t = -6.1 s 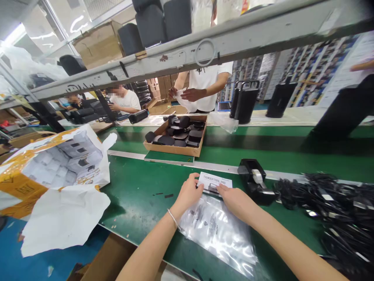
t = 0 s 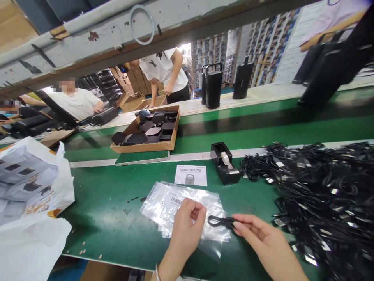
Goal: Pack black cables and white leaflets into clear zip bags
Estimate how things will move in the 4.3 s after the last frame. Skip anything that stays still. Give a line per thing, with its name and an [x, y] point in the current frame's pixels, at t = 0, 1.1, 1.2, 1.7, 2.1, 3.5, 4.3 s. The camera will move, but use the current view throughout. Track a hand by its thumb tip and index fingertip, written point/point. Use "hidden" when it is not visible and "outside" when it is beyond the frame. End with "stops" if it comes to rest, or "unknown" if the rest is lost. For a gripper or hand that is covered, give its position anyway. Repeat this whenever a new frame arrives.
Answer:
white Thunder Trail Pro leaflet: [178, 209] [185, 219] [189, 226] [195, 215] [195, 212] [197, 207] [172, 213]
clear zip bag: [186, 217] [185, 221] [190, 226] [197, 216] [196, 212] [197, 210] [173, 215]
coiled black cable: [223, 222] [186, 226] [188, 233] [192, 225] [196, 219] [202, 214] [184, 220]
left hand: [204, 208]/[205, 214] [185, 209]/[186, 188] [189, 202]/[191, 202] [184, 192]/[193, 196] [171, 190]/[180, 181] [193, 195]/[196, 200] [159, 199]/[164, 193]
right hand: [234, 220]/[232, 217] [189, 209]/[202, 211] [204, 220]/[214, 218] [207, 199]/[204, 193] [219, 200]/[208, 206] [201, 202]/[207, 196] [196, 209]/[202, 208]

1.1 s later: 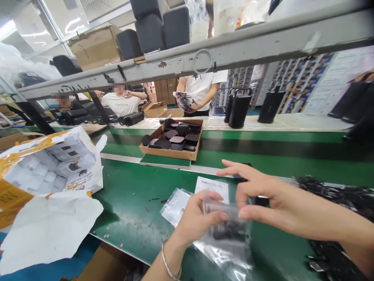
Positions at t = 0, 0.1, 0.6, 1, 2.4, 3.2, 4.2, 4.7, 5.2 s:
white Thunder Trail Pro leaflet: [227, 225] [226, 234] [227, 227] [229, 223] [227, 220] [202, 220] [162, 246] hidden hidden
clear zip bag: [227, 226] [228, 234] [229, 228] [231, 223] [227, 223] [203, 221] [162, 247] hidden hidden
coiled black cable: [228, 232] [226, 240] [224, 236] [231, 230] [233, 229] [214, 229] [168, 249] hidden hidden
clear zip bag: hidden hidden hidden hidden hidden hidden [208, 223] [211, 235] [209, 226]
left hand: [228, 215]/[221, 198] [229, 211]/[225, 213] [219, 201]/[224, 208] [210, 196]/[212, 190] [226, 207]/[226, 213] [194, 202]/[195, 198] [151, 223]/[154, 224] [157, 236]/[158, 231] [228, 242]/[225, 236]
right hand: [237, 215]/[246, 221] [246, 231]/[254, 232] [240, 214]/[235, 208] [253, 218]/[243, 221] [233, 216]/[236, 213] [224, 223]/[229, 223] [217, 261]/[211, 242] [239, 237]/[245, 245] [343, 269]/[328, 259]

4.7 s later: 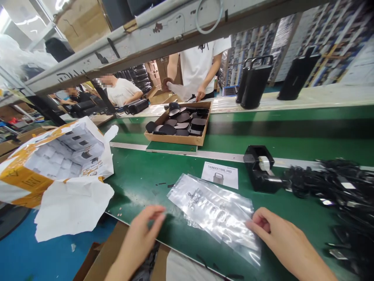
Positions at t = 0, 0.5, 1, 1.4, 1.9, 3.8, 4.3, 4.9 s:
white Thunder Trail Pro leaflet: [220, 175] [220, 175] [220, 175] [220, 175] [220, 175] hidden hidden [239, 230]
clear zip bag: [217, 217] [216, 209] [216, 209] [216, 210] [216, 210] [209, 208] [213, 211] [225, 221]
coiled black cable: hidden hidden hidden hidden [280, 234] hidden hidden [295, 232]
small coiled black cable: hidden hidden hidden hidden [279, 220] [275, 200] stops
left hand: [163, 218]/[164, 213] [235, 224]/[232, 219] [247, 235]/[233, 220] [234, 220]/[235, 225] [238, 224]/[234, 222] [241, 229]/[238, 229] [233, 223]/[238, 232] [254, 248]/[258, 256]
right hand: [247, 221]/[254, 228] [373, 259]/[353, 247] unknown

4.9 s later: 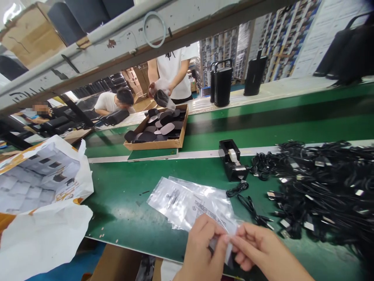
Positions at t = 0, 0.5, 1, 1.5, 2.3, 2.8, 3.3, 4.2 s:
white Thunder Trail Pro leaflet: [213, 222] [183, 221] [182, 220] [189, 216] [209, 250] [226, 243] [213, 224] [214, 216]
clear zip bag: [199, 217] [186, 220] [187, 220] [193, 217] [208, 247] [229, 234] [217, 222] [214, 216]
coiled black cable: [255, 213] [255, 217] [228, 230] [220, 238] [192, 267] [215, 250] [210, 230] [211, 221]
left hand: [224, 236]/[227, 243] [212, 218]/[218, 225] [207, 212]/[211, 218] [213, 224]/[218, 229] [198, 236]/[218, 221] [215, 216]/[217, 228] [201, 205]/[210, 212] [205, 197]/[203, 206]
right hand: [225, 234]/[232, 246] [258, 223]/[260, 223] [238, 237]/[229, 233] [223, 225]/[216, 230] [209, 266]/[220, 261] [246, 230]/[253, 228] unknown

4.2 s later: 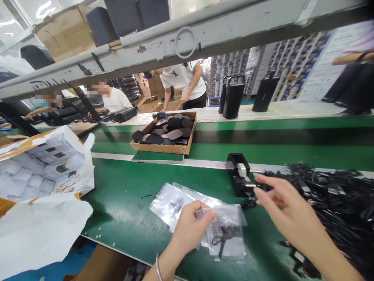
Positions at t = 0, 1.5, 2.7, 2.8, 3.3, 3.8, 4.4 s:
white Thunder Trail Pro leaflet: [224, 232] [215, 225] hidden hidden hidden hidden hidden
clear zip bag: [224, 232] [216, 224] hidden hidden hidden hidden hidden
coiled black cable: [224, 237] [215, 237] hidden hidden hidden hidden hidden
stack of clear zip bags: [182, 207] [182, 207] [192, 217] [193, 217] [209, 230] [208, 221] [208, 228]
left hand: [216, 210]/[212, 218] [210, 211]/[209, 221] outside [131, 249]/[133, 239] [210, 280]/[191, 208] [194, 243]/[198, 189] [193, 258]/[198, 197]
right hand: [254, 191]/[248, 181] [214, 219]/[233, 247] unknown

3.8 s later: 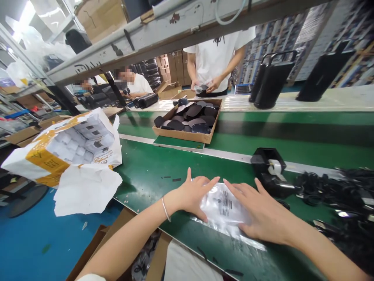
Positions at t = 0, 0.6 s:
left hand: [210, 226]/[220, 178] [209, 239]/[219, 186]
right hand: [245, 222]/[225, 184] [248, 237]/[223, 195]

